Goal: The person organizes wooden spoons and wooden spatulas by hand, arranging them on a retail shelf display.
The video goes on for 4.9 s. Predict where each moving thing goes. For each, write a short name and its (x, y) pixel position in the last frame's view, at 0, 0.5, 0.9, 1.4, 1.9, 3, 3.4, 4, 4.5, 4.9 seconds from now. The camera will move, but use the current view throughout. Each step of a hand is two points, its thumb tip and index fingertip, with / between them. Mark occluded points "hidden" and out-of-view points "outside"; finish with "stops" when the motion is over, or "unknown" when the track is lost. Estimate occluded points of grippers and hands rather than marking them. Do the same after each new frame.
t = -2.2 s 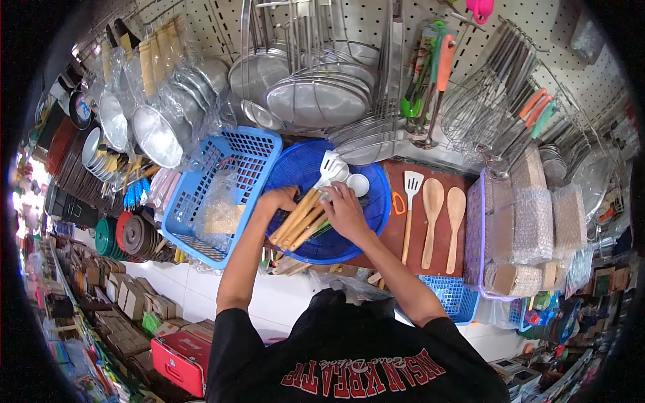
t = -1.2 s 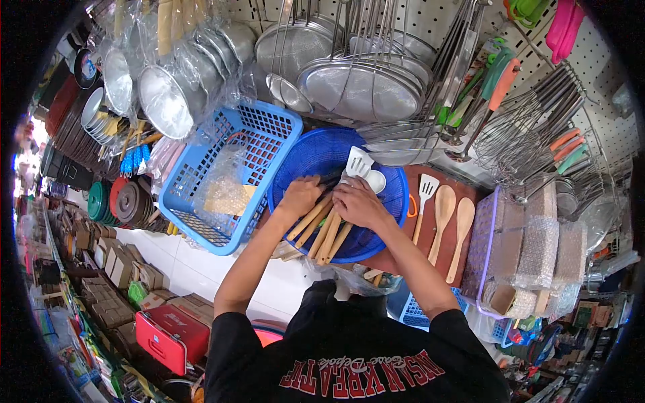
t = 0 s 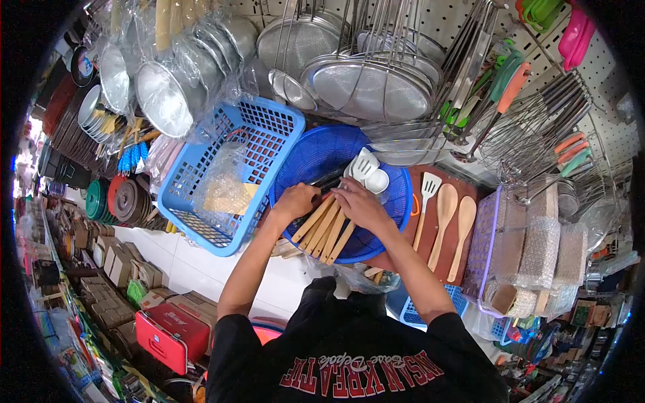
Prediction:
white solid spatula with wooden handle: hidden hidden hidden hidden (342, 217) (360, 222) (368, 223) (404, 244) (434, 259) (445, 258)
white ladle with wooden handle: hidden (332, 211) (340, 208) (338, 204) (334, 195) stops
white slotted spatula with wooden handle: (341, 195) (335, 199) (334, 191) (333, 188) (330, 190) stops
left hand: (314, 199)/(318, 195) (321, 205)/(327, 198) (325, 208)/(327, 199) (321, 205)/(330, 198) (333, 185)/(333, 194) (367, 242)/(363, 217) (372, 258)/(363, 233) (405, 290)/(399, 261) (424, 304)/(426, 288) (432, 302)/(434, 284)
right hand: (339, 198)/(339, 191) (357, 194)/(360, 186) (351, 202)/(355, 200) (339, 202)/(344, 191) (340, 200)/(344, 196) (361, 209)/(353, 200) (366, 223)/(369, 208) (402, 256)/(401, 234) (432, 273)/(431, 254) (438, 288)/(435, 276)

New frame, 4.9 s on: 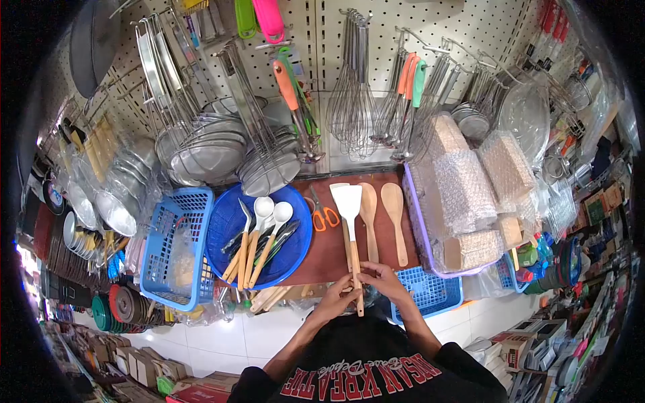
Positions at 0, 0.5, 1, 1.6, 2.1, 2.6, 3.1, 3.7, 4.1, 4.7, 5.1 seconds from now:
white solid spatula with wooden handle: (354, 247) (358, 246) (357, 239) (359, 231) (353, 233) (352, 235) (351, 236) (350, 235) (350, 236) (331, 226) (328, 228)
left hand: (360, 291)/(359, 274) (366, 288)/(363, 273) (359, 274)/(358, 265) (337, 231)/(332, 221) (330, 228)/(327, 217) (331, 228)/(329, 223) (324, 225)/(320, 221) (334, 236)/(332, 214) (328, 234)/(328, 219) (330, 241)/(329, 234) (333, 264)/(326, 248)
right hand: (358, 275)/(355, 267) (361, 275)/(359, 268) (359, 265)/(359, 258) (362, 255)/(361, 249) (356, 257)/(356, 251) (355, 259)/(356, 254) (356, 261)/(356, 254) (353, 258)/(353, 253) (353, 257)/(354, 252) (337, 245)/(338, 242) (332, 250)/(333, 243)

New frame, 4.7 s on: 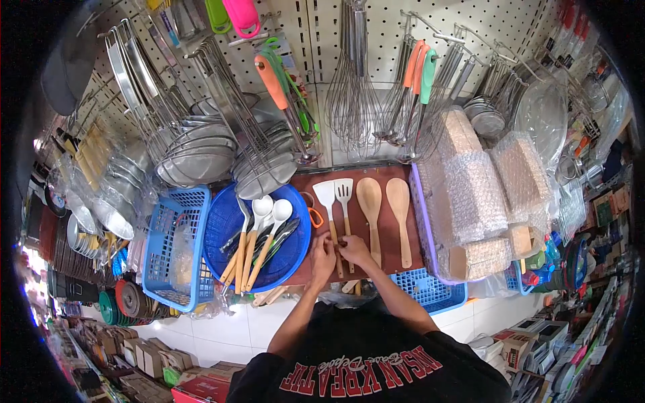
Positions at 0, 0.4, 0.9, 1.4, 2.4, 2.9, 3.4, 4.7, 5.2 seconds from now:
white ladle with wooden handle: (253, 237) (253, 237) (253, 237) (253, 237) (253, 237) (253, 237) (253, 237) (229, 238) (228, 235)
white round spoon with wooden handle: (269, 241) (269, 241) (269, 241) (269, 241) (269, 241) (269, 241) (269, 241) (248, 237) (244, 236)
white slotted spatula with wooden handle: (243, 237) (243, 237) (243, 237) (243, 237) (243, 237) (243, 237) (243, 237) (226, 238) (222, 237)
left hand: (330, 243)/(329, 235) (334, 264)/(327, 248) (336, 264)/(326, 246) (334, 263)/(326, 243) (336, 268)/(324, 246) (307, 279)/(310, 269) (248, 260)/(231, 245) (247, 258)/(249, 252) (250, 265)/(250, 256)
right hand: (338, 246)/(339, 242) (333, 250)/(334, 243) (351, 260)/(353, 238) (352, 260)/(355, 237) (348, 263)/(355, 239) (332, 245)/(333, 240) (271, 254)/(266, 250) stops

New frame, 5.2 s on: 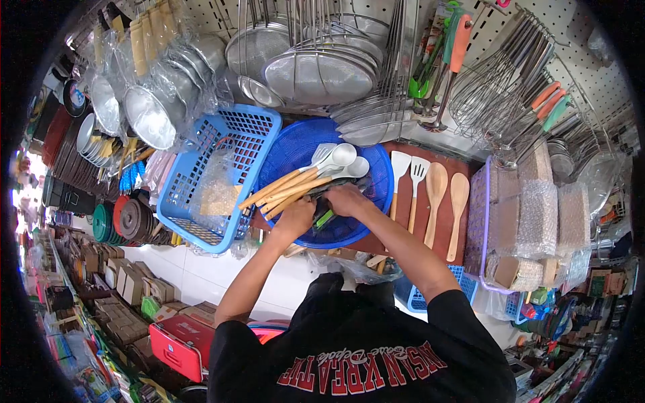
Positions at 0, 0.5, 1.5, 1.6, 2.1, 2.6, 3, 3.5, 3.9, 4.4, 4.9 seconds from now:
white solid spatula with wooden handle: hidden hidden hidden hidden hidden (310, 189) (313, 190) (319, 192) (325, 195) (340, 201) (353, 209)
left hand: (307, 215)/(309, 204) (306, 216)/(309, 208) (303, 214)/(305, 205) (304, 213)/(308, 198) (307, 211)/(311, 202) (307, 212)/(306, 207) (311, 205)/(311, 193) (316, 208)/(318, 197) (302, 180)/(323, 190) (319, 181)/(332, 185) (327, 187)/(332, 182)
right hand: (333, 204)/(329, 200) (332, 200)/(330, 199) (318, 200)/(320, 202) (320, 200)/(322, 202) (321, 191)/(321, 190) (306, 186)/(305, 191) (309, 184)/(309, 189) (315, 185)/(314, 191) (325, 185)/(326, 192) (339, 191)/(338, 198) (355, 202)/(350, 207)

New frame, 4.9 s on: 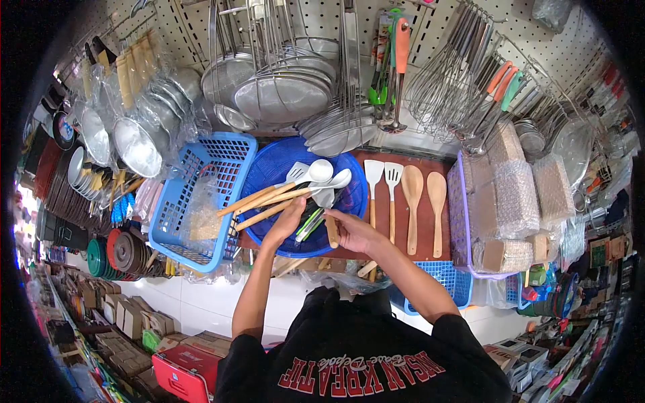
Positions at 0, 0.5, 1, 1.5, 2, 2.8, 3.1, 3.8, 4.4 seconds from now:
white solid spatula with wooden handle: (329, 216) (342, 231) (374, 229) (402, 228) (396, 224) (409, 220) (415, 220) (434, 211) (429, 212)
left hand: (303, 198)/(308, 195) (313, 207)/(314, 198) (361, 249)/(352, 219) (398, 275)/(394, 268) (400, 268)/(395, 265) (413, 264)/(409, 258) (419, 264)/(413, 258) (436, 254)/(431, 249) (428, 252)/(423, 242)
right hand: (330, 208)/(326, 214) (344, 227)/(332, 231) (374, 237)/(366, 227) (400, 242)/(396, 227) (399, 260)/(396, 252) (410, 253)/(409, 244) (415, 248)/(414, 242) (431, 237)/(432, 231) (427, 234)/(430, 228)

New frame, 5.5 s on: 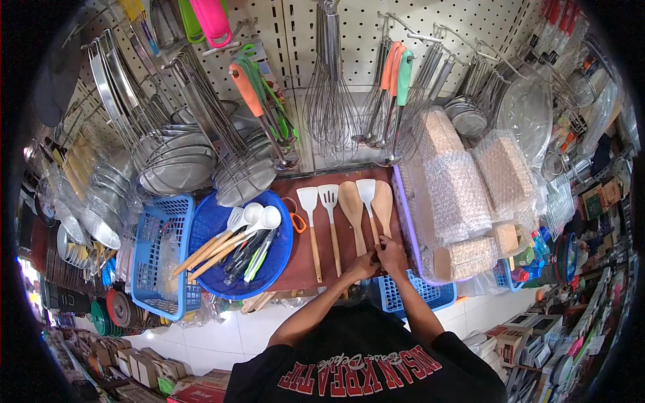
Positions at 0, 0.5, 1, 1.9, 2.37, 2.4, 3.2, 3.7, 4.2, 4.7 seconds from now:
left hand: (379, 264)/(376, 254) (378, 264)/(376, 255) (377, 266)/(374, 254) (381, 267)/(377, 258) (380, 266)/(378, 258) (380, 266)/(378, 257) (336, 265)/(336, 265) (245, 270)/(243, 265) (229, 268)/(221, 258) (228, 269)/(225, 264)
right hand: (377, 244)/(381, 236) (376, 244)/(381, 235) (377, 244)/(379, 238) (376, 245)/(381, 237) (378, 243)/(382, 237) (378, 243)/(382, 238) (352, 250)/(352, 250) (282, 256)/(284, 252) (244, 263)/(246, 261) (246, 264)/(246, 256)

